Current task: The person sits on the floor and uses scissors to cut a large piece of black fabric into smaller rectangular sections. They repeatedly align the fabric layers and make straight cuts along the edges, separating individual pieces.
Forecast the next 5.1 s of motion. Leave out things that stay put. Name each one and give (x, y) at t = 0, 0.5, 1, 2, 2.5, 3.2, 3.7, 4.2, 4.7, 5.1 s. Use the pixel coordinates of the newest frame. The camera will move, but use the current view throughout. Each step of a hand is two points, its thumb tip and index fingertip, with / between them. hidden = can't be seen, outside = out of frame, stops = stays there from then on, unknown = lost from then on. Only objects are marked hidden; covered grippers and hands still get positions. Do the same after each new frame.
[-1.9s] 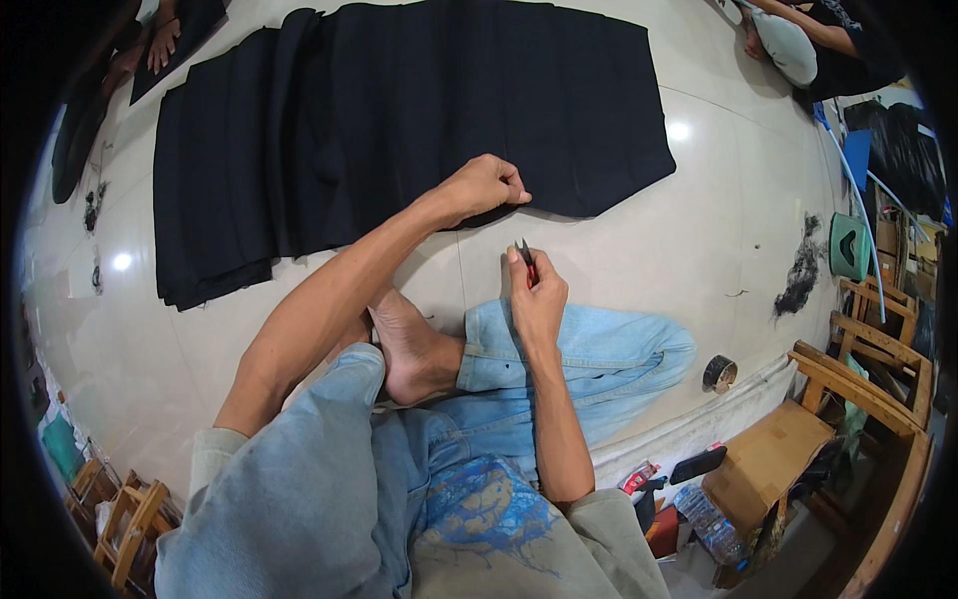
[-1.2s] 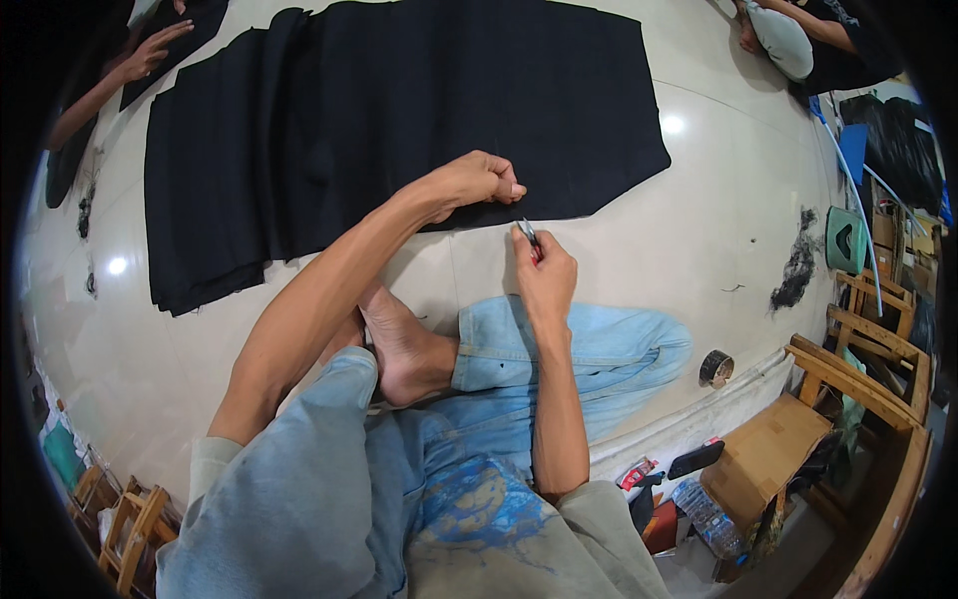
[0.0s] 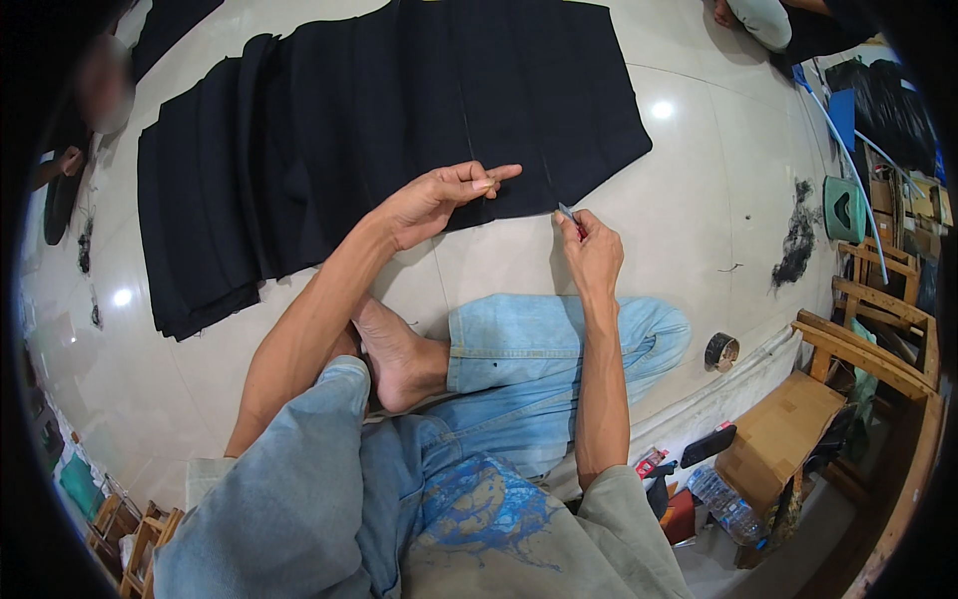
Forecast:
large black pleated fabric: (397, 132) (397, 132) (397, 132) (397, 132) (397, 132) (397, 132) (397, 132) (342, 127) (316, 127) (335, 128)
red-handled thread snips: (573, 220) (548, 276) (568, 277) (642, 261) (577, 252) (512, 358) (731, 273) (544, 203) (549, 212) (557, 224)
left hand: (492, 182)/(485, 193) (523, 269)/(513, 279) (523, 281)/(513, 289) (394, 251)/(406, 226) (380, 244)/(391, 219) (391, 241)/(407, 224) (406, 275)/(416, 263) (489, 258)/(485, 245) (482, 201)/(519, 222) (485, 206)/(494, 231)
right hand: (562, 215)/(572, 230) (535, 271)/(538, 247) (550, 273)/(554, 243) (627, 271)/(630, 260) (580, 254)/(583, 247) (496, 365)/(505, 353) (709, 259)/(703, 260) (521, 183)/(525, 199) (533, 185)/(531, 212) (539, 203)/(533, 229)

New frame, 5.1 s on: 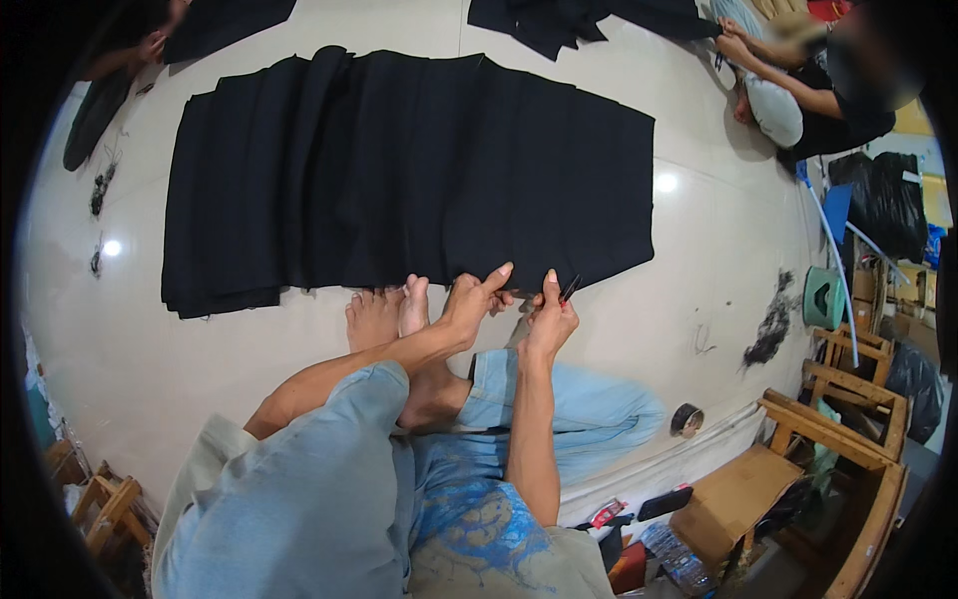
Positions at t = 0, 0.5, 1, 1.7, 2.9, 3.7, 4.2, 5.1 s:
large black pleated fabric: (412, 174) (476, 199) (478, 201) (477, 207) (498, 214) (486, 212) (498, 215) (495, 220)
red-handled thread snips: (567, 294) (564, 303) (521, 326) (519, 320) (592, 305) (636, 366) (535, 348) (532, 342)
left hand: (509, 266)/(511, 289) (504, 267)/(496, 296) (500, 264)/(497, 297) (500, 266)/(511, 303) (510, 263)/(525, 281) (523, 282)/(531, 297) (524, 283)/(534, 304) (529, 288)/(533, 325)
right hand: (556, 272)/(546, 294) (570, 293)/(541, 311) (535, 307)/(505, 317) (530, 298)/(507, 314) (583, 284)/(577, 302) (644, 346)/(631, 339) (551, 330)/(517, 332) (547, 320)/(521, 330)

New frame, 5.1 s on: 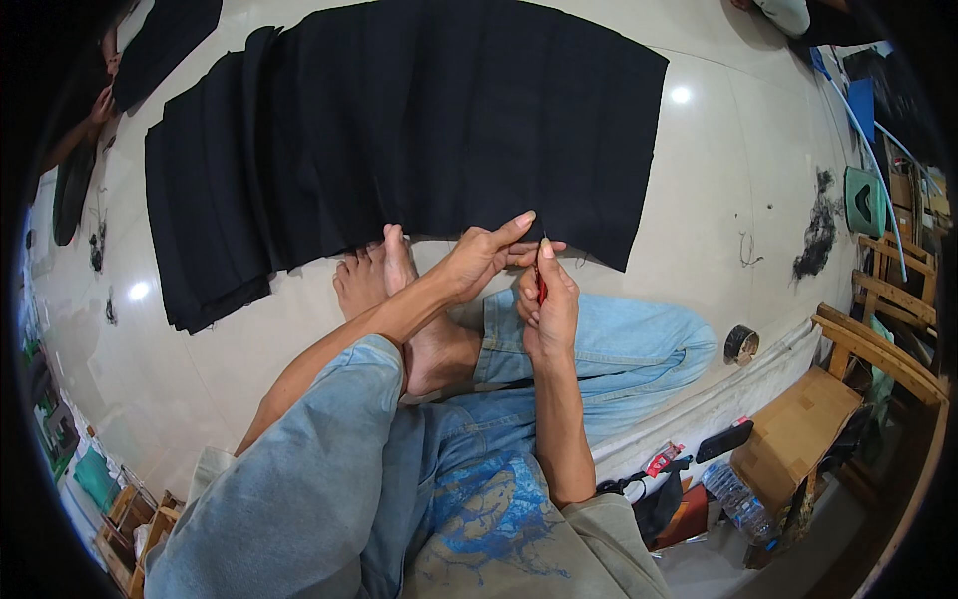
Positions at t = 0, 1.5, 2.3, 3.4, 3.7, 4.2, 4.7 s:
large black pleated fabric: (404, 127) (406, 129) (410, 125) (418, 127) (417, 128) (423, 128) (428, 130)
red-handled thread snips: (540, 276) (540, 275) (633, 257) (583, 306) (578, 304) (565, 296) (613, 291)
left hand: (525, 213)/(541, 256) (524, 211)/(541, 247) (558, 219)/(584, 251) (567, 240)/(574, 262) (563, 257)/(562, 269) (553, 281)/(548, 287) (563, 276)/(543, 292)
right hand: (553, 246)/(525, 264) (555, 251)/(526, 270) (628, 234)/(612, 270) (566, 284)/(561, 297) (592, 288)/(556, 295) (577, 279)/(553, 306) (609, 278)/(604, 311)

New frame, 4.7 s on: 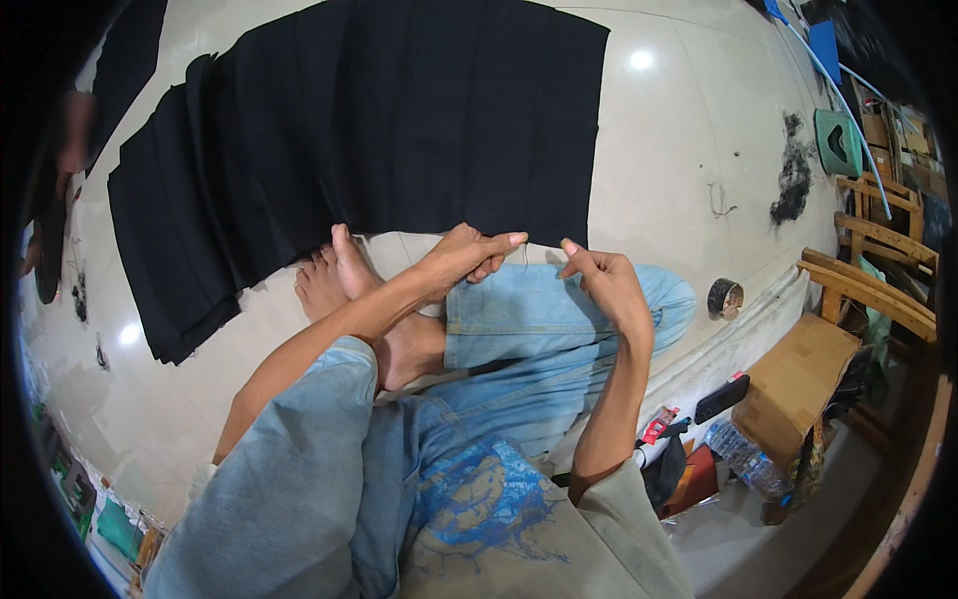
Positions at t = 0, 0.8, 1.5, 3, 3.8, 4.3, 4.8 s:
red-handled thread snips: (576, 258) (535, 256) (620, 236) (555, 278) (550, 266) (543, 267) (538, 267)
left hand: (522, 249)/(504, 269) (527, 267)/(521, 277) (568, 228)/(560, 234) (534, 212)/(537, 238) (533, 215)/(526, 243) (531, 211)/(533, 242) (530, 213)/(533, 249)
right hand: (569, 245)/(571, 280) (533, 245)/(551, 274) (600, 228)/(587, 247) (566, 253)/(535, 276) (554, 243)/(534, 276) (557, 243)/(529, 266) (553, 242)/(524, 266)

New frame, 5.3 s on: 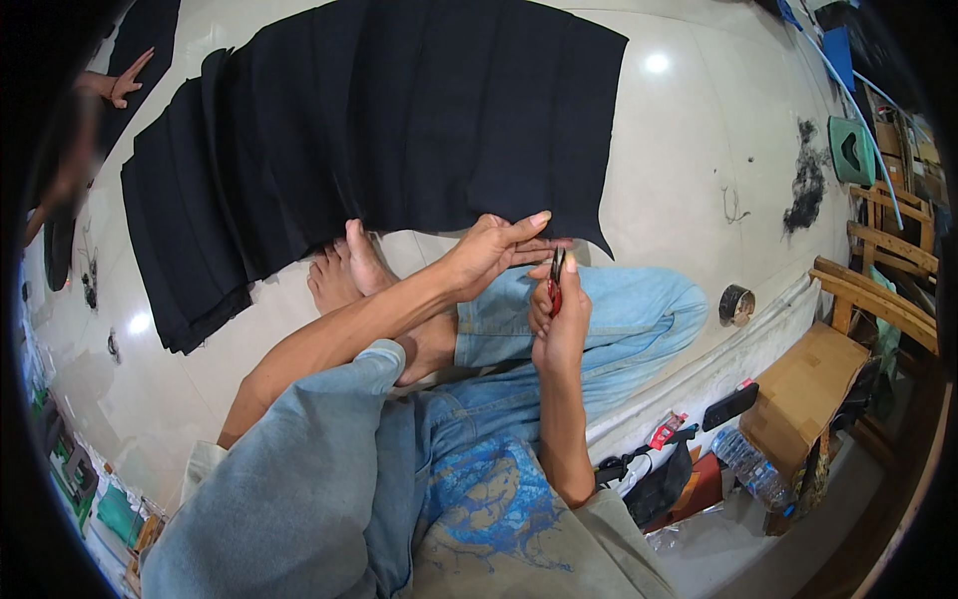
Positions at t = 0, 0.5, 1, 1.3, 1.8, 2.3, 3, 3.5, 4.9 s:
large black pleated fabric: (377, 126) (370, 125) (358, 130) (357, 129) (356, 129) (354, 137) (412, 124) (421, 124) (424, 126)
red-handled thread snips: (555, 283) (640, 221) (630, 197) (713, 231) (734, 213) (586, 113) (603, 84) (598, 70) (584, 67)
left hand: (543, 207)/(552, 247) (458, 138)/(471, 84) (421, 154)/(407, 96) unknown
right hand: (575, 258)/(541, 278) (615, 211)/(614, 225) (621, 191)/(619, 187) (688, 235)/(690, 213) (730, 218)/(729, 214) (572, 124)/(573, 120) (624, 65)/(580, 62) (606, 54)/(576, 61) (593, 51)/(564, 60)

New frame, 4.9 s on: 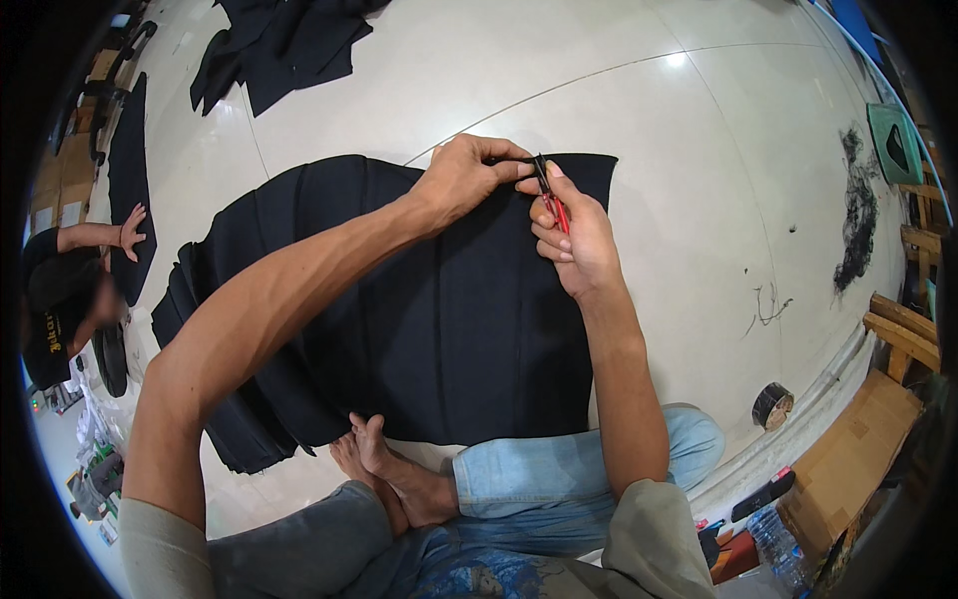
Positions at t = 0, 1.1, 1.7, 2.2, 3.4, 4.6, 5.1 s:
large black pleated fabric: (392, 302) (374, 303) (366, 309) (367, 307) (339, 300) (337, 300) (355, 292)
red-handled thread snips: (551, 195) (491, 192) (468, 187) (466, 182) (389, 188) (494, 298) (480, 173)
left hand: (526, 169)/(528, 166) (454, 169)/(458, 162) (450, 163)/(457, 160) (450, 167)/(458, 159) (379, 163)/(390, 150) (351, 174)/(356, 159) (386, 133)/(390, 125)
right hand: (558, 165)/(523, 190) (499, 160)/(464, 186) (476, 158)/(440, 180) (471, 156)/(443, 176) (389, 160)/(366, 186) (458, 296)/(495, 293) (485, 148)/(470, 181)

